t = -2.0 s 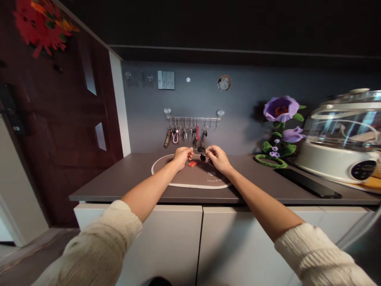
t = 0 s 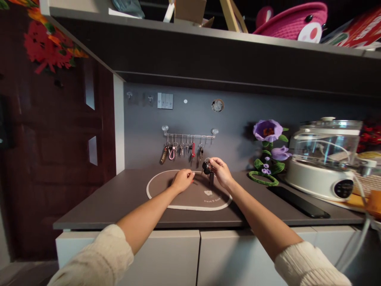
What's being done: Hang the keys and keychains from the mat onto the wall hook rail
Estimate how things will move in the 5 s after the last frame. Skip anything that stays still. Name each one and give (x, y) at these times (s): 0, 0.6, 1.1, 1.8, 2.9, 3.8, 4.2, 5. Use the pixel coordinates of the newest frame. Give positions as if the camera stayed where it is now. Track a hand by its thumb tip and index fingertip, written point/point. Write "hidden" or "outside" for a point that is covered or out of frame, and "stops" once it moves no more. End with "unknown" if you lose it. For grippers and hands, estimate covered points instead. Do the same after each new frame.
bunch of keys with black fobs: (208, 169) (210, 152) (207, 152) (207, 152) stops
key with red tag: (194, 183) (194, 183) (194, 183) (194, 183) (187, 183) (190, 177) (188, 175) (193, 172)
left hand: (194, 173)/(193, 179) (193, 172)/(192, 178) (192, 171)/(191, 178) (189, 170)/(188, 176) (187, 177)/(187, 179) (186, 167)/(187, 170) (186, 165)/(187, 169) (188, 166)/(189, 168)
right hand: (211, 159)/(211, 161) (211, 141)/(212, 143) (210, 142)/(210, 144) (210, 148)/(210, 147) (197, 179)/(194, 179) (193, 172)/(192, 172) (191, 170)/(189, 170) (195, 167)/(195, 168)

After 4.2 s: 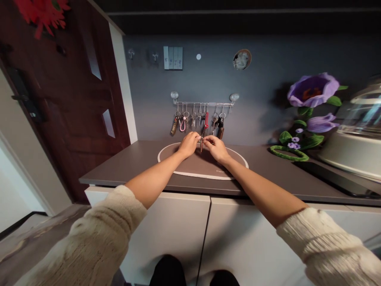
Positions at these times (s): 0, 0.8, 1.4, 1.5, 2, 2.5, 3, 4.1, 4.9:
key with red tag: (201, 145) (207, 142) (222, 135) (225, 132) (232, 119) (231, 118) (231, 123) (230, 119) (230, 119)
left hand: (199, 137)/(199, 140) (201, 137)/(202, 139) (203, 141)/(204, 145) (204, 142)/(205, 146) (206, 146)/(206, 150) (205, 145)/(205, 149) (204, 145)/(204, 149) (198, 156)/(184, 125) (184, 137)/(172, 121)
right hand: (204, 141)/(202, 142) (209, 138)/(208, 140) (225, 131)/(224, 134) (229, 127)/(227, 130) (236, 113)/(234, 115) (233, 112)/(232, 115) (231, 118)/(232, 119) (213, 151)/(225, 124) (220, 132)/(230, 121)

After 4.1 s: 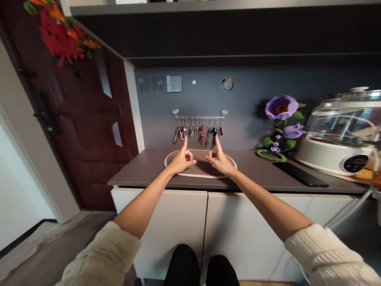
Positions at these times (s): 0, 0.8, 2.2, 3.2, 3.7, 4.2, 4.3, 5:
keychain with brown tag: (176, 136) (176, 136) (177, 126) (183, 152) (183, 152) (183, 152) (183, 152) hidden
keys with pink loop strap: (183, 133) (183, 133) (184, 130) (184, 157) (184, 160) stops
bunch of keys with black fobs: (214, 132) (214, 132) (218, 120) (209, 156) (209, 156) (209, 156) (209, 156) hidden
key with red tag: (221, 131) (221, 131) (223, 117) (214, 140) (210, 152) (210, 152) (210, 152) hidden
keys with red strap: (203, 131) (203, 131) (203, 131) (203, 131) (202, 130) (202, 132) (202, 136) (202, 165)
long dark metal keys: (209, 134) (209, 134) (214, 126) (204, 157) (204, 157) (204, 157) (204, 157) hidden
left hand: (196, 162)/(184, 137) (185, 146)/(174, 133) (186, 124)/(185, 124) (191, 154)/(190, 152) (199, 128)/(198, 130) (202, 131)/(200, 131) (202, 136)/(199, 137) (186, 138)/(181, 152)
right hand: (207, 157)/(215, 136) (213, 141)/(221, 132) (215, 118)/(225, 111) (203, 149)/(204, 149) (198, 130)/(199, 131) (198, 130)/(200, 130) (198, 135)/(199, 135) (205, 134)/(210, 152)

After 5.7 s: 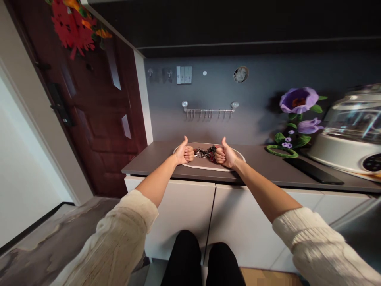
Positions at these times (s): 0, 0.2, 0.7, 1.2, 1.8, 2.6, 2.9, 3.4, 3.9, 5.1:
keychain with brown tag: hidden hidden hidden hidden (195, 150) (195, 147) (195, 146) (195, 144) (195, 144) (188, 129)
left hand: (184, 135)/(184, 150) (190, 132)/(190, 144) (197, 145)/(198, 146) (198, 150)/(198, 151) (196, 147)/(196, 147) (195, 142)/(194, 142) (192, 139)/(192, 140) (194, 141)/(195, 140) (195, 139)/(194, 141) (181, 133)/(184, 137)
right hand: (225, 137)/(224, 153) (215, 136)/(215, 151) (210, 130)/(207, 143) (202, 139)/(204, 141) (200, 144)/(199, 144) (196, 143)/(196, 144) (196, 141)/(197, 142) (198, 138)/(198, 139) (197, 138)/(197, 138) (193, 119)/(193, 121)

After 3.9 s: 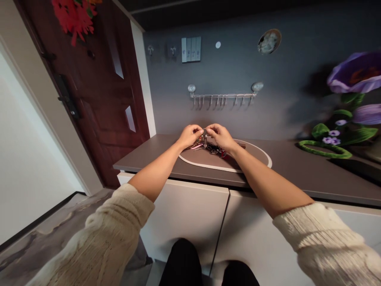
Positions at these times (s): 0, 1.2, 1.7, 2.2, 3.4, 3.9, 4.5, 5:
keychain with brown tag: (204, 137) (196, 119) (193, 117) stops
keys with pink loop strap: (196, 146) (196, 146) (196, 146) (196, 146) (203, 145) (204, 146) (201, 144) (205, 137)
left hand: (203, 131)/(203, 133) (186, 124)/(190, 129) (187, 125)/(191, 129) (187, 124)/(191, 128) (205, 141)/(206, 144) (205, 142)/(204, 146) (203, 136)/(206, 138) (202, 131)/(205, 131)
right hand: (206, 130)/(206, 130) (202, 107)/(202, 109) (198, 103)/(196, 105) (197, 106)/(195, 109) (214, 141)/(210, 142) (213, 142)/(210, 142) (212, 139)/(209, 139) (210, 137)/(207, 136)

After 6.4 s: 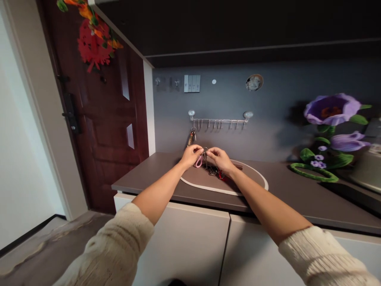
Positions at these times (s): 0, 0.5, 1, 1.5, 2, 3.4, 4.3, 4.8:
keys with pink loop strap: (200, 160) (201, 159) (199, 143) (195, 135) (195, 135) (195, 139) stops
left hand: (203, 149)/(204, 151) (201, 149)/(202, 153) (194, 147)/(195, 153) (192, 148)/(193, 153) (192, 148)/(194, 153) (200, 155)/(201, 156) (206, 161)/(207, 163) (204, 155)/(207, 157)
right hand: (207, 152)/(207, 153) (208, 149)/(208, 151) (206, 133)/(205, 134) (203, 127)/(201, 130) (202, 127)/(200, 130) (215, 149)/(213, 148) (217, 160)/(212, 158) (215, 161)/(211, 158)

